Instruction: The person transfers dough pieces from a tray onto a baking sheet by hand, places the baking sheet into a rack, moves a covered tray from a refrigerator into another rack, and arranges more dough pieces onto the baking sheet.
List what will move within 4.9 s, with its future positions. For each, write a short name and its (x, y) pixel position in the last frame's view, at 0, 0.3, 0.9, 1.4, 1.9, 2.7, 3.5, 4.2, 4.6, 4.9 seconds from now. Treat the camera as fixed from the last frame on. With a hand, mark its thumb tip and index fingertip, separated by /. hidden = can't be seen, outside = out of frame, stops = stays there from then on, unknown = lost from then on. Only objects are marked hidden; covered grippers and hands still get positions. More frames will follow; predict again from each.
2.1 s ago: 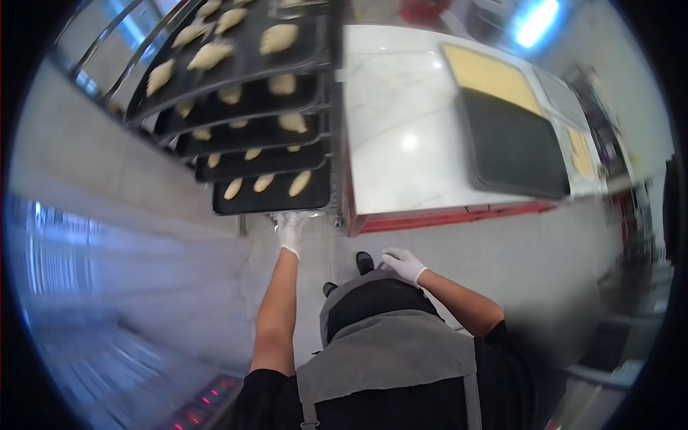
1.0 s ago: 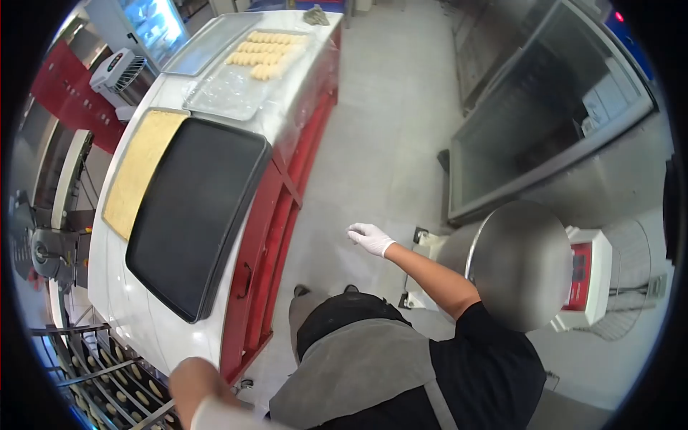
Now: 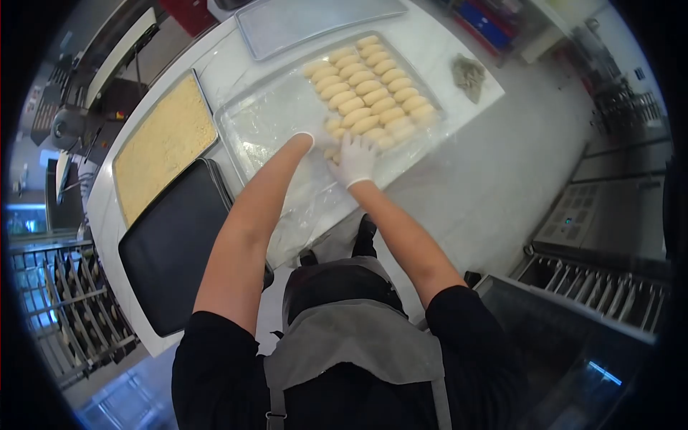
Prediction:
short dough roll: hidden hidden (230, 236) (176, 292) (168, 300) (131, 254) stops
short dough roll: hidden hidden (219, 251) (168, 303) (167, 314) hidden (142, 284) stops
tapered dough roll: hidden hidden (233, 226) (206, 255) (195, 258) (195, 258) (190, 273) (155, 323) (156, 324) (162, 329)
short dough roll: hidden hidden (236, 199) (197, 238) (196, 238) (196, 238) (186, 256) (152, 314) (154, 319) (148, 293)
short dough roll: hidden hidden (236, 217) (200, 251) (197, 248) (197, 248) (190, 264) (154, 319) (154, 322) (146, 297)
left hand: (340, 139)/(325, 114) (337, 143)/(324, 120) (222, 243)/(209, 239) (159, 301)/(161, 292) (153, 310)/(156, 306) (141, 282)/(136, 282) (189, 277)/(167, 261) (159, 331)/(139, 321) (163, 333)/(147, 319) (154, 329)/(153, 316)
right hand: (330, 161)/(350, 132) (333, 159)/(353, 126) (228, 214)/(229, 199) (195, 243)/(196, 226) (154, 312)/(155, 301) (126, 265)/(122, 246) (176, 266)/(180, 251) (153, 322)/(146, 310) (155, 326)/(149, 316) (142, 298)/(144, 287)

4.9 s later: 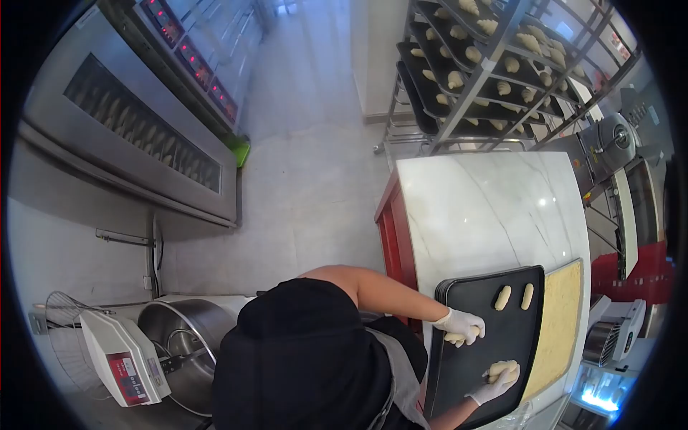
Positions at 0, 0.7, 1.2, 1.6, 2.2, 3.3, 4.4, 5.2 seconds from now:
tapered dough roll: (460, 335) (480, 343) (481, 335) (481, 328) (482, 318) stops
short dough roll: (500, 375) (494, 373) (490, 372) (490, 372) (490, 372) (482, 382) (527, 344) (528, 337)
short dough roll: (500, 368) (490, 369) (485, 370) (485, 370) (485, 370) (471, 372) (492, 358) (497, 350)
left hand: (473, 344)/(480, 339) (495, 326)/(496, 337) (484, 317)/(488, 323) (482, 323)/(489, 321) (491, 316)/(492, 307) (492, 380)/(497, 376) (509, 355)/(508, 352) (497, 356)/(515, 352)
right hand: (504, 373)/(506, 359) (467, 354)/(500, 325) (494, 325)/(490, 311) (482, 333)/(490, 321) (511, 346)/(523, 347) (489, 378)/(489, 375) (530, 342)/(534, 341) (527, 341)/(535, 340)

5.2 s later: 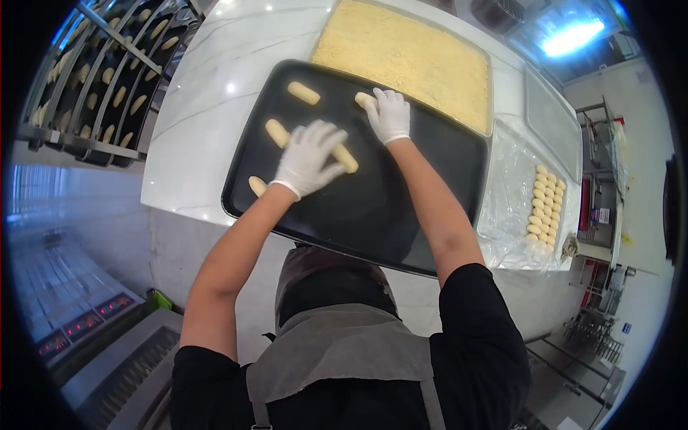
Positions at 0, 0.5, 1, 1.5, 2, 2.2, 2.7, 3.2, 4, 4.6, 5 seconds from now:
tapered dough roll: (258, 186) (258, 186) (265, 198) (271, 196) (268, 192) stops
left hand: (340, 168)/(345, 142) (284, 148)/(294, 130) (275, 205)/(283, 180) (273, 208)/(282, 193) (364, 246)/(363, 217) (491, 283)/(502, 260) (539, 250)/(541, 234) (534, 239)/(530, 228) (546, 221)/(543, 218) (542, 229)/(536, 222) (547, 222)/(541, 218)
right hand: (368, 105)/(375, 92) (358, 113)/(363, 95) (345, 156)/(356, 135) (335, 167)/(346, 155) (538, 217)/(553, 216) (531, 229)/(542, 224) (533, 257)/(541, 252) (534, 242)/(537, 237) (547, 224)/(551, 215) (546, 231)/(554, 221) (547, 231)/(556, 219)

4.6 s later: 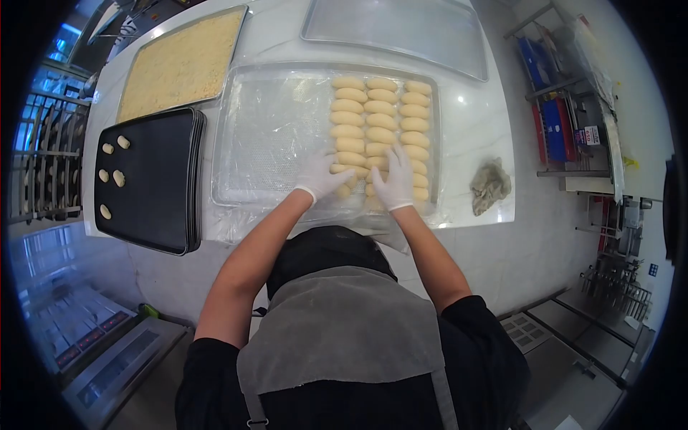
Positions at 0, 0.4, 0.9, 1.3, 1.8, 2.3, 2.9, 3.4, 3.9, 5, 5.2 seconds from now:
tapered dough roll: hidden hidden hidden (316, 178) (245, 168) (226, 162) (204, 186) (189, 232) (130, 256) (165, 178) (158, 188)
tapered dough roll: hidden hidden hidden (324, 162) (245, 151) (216, 145) (192, 168) (165, 221) (111, 252) (142, 172) (132, 181)
cylindrical dough roll: hidden hidden hidden (319, 194) (249, 182) (223, 175) (203, 198) (188, 248) (131, 267) (136, 205) (134, 190)
curved dough roll: hidden hidden hidden (339, 167) (263, 157) (235, 153) (211, 174) (188, 219) (125, 249) (129, 192) (128, 181)
left hand: (349, 168)/(334, 161) (345, 156)/(346, 152) (355, 152)/(350, 150) (309, 169)/(309, 160) (230, 153)/(253, 147) (202, 147)/(221, 141) (177, 173)/(194, 163) (157, 232)/(176, 216) (108, 267)/(111, 246) (124, 188)/(133, 177) (123, 175)/(123, 161)
right hand: (371, 169)/(388, 148) (371, 168)/(387, 144) (365, 166)/(364, 147) (358, 152)/(364, 139) (336, 149)/(339, 139) (341, 149)/(339, 140) (315, 158)/(314, 148) (262, 156)/(243, 144) (124, 218)/(117, 204) (150, 175)/(156, 163) (139, 181)/(145, 164)

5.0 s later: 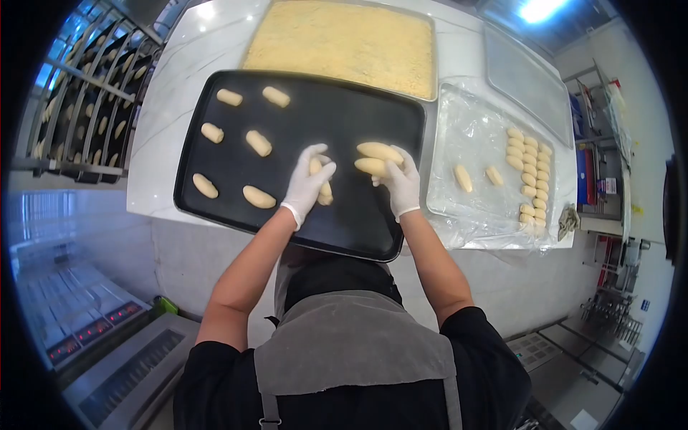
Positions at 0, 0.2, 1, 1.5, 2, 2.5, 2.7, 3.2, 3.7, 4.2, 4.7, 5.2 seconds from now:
tapered dough roll: (372, 167) (363, 176) (334, 186) (313, 194) stops
tapered dough roll: (380, 152) (368, 158) (334, 173) (317, 140) (310, 177) (294, 197) (290, 206) (325, 106) (337, 107) (337, 107) (337, 107) (342, 116)
cylindrical dough roll: (324, 190) (333, 169) (323, 162) (323, 162) (323, 162) (323, 162) (323, 162) (324, 160) (353, 178) (325, 169) (317, 157) (318, 157)
curved dough roll: (316, 169) (326, 153) (324, 147) (324, 147) (324, 147) (324, 147) (324, 147) (322, 149) (368, 171) (373, 161) (389, 117) (389, 116)
left hand: (329, 162)/(331, 150) (333, 143)/(329, 122) (292, 147)/(304, 154) (311, 123)/(318, 124) (310, 152)/(317, 154) (316, 203)/(316, 195) (307, 209)/(308, 202) (326, 96)/(330, 97) (350, 158)/(352, 144) (320, 152)/(331, 150) (316, 147)/(310, 122) (356, 123)/(352, 114)
right hand: (387, 159)/(389, 146) (374, 161)/(380, 143) (359, 158)/(355, 151) (328, 129)/(329, 128) (333, 151)/(324, 167) (319, 179)/(299, 168) (315, 187)/(295, 178) (321, 159)/(331, 135) (366, 161)/(374, 156) (377, 144)/(381, 137) (384, 119)/(395, 107) (386, 118)/(407, 97)

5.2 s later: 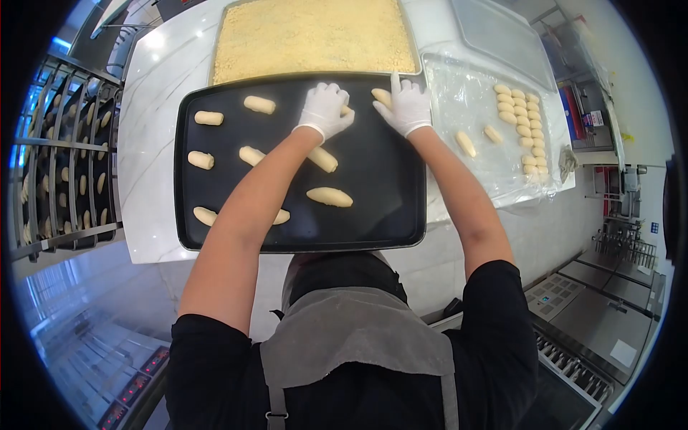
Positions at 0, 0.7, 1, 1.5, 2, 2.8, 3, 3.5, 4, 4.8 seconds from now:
tapered dough roll: (329, 197) (329, 197) (330, 205) (351, 218) (339, 213) stops
oval dough roll: (466, 143) (466, 143) (466, 143) (465, 143) (386, 144) (375, 161) (394, 156) (386, 157) stops
oval dough roll: hidden hidden hidden hidden hidden (507, 116) (507, 114) (524, 162) (525, 165) (391, 214)
handful of dough rolls: hidden hidden hidden (505, 100) (505, 100) (505, 100) (505, 100) (489, 130) (473, 162) (322, 239)
left hand: (351, 113)/(345, 105) (324, 103)/(321, 77) (320, 180)/(323, 153) (360, 228)/(368, 204) (335, 171)/(328, 147) (400, 156)/(397, 132) (426, 151)/(428, 126) (542, 151)/(527, 112) (518, 174)/(510, 155) (320, 253)/(319, 234)
right hand: (380, 102)/(398, 76) (352, 145)/(366, 116) (331, 216)/(339, 199) (467, 147)/(478, 140) (400, 154)/(395, 130) (499, 115)/(517, 107) (505, 110)/(518, 105) (524, 164)/(518, 160) (522, 166)/(515, 154) (391, 224)/(395, 192)

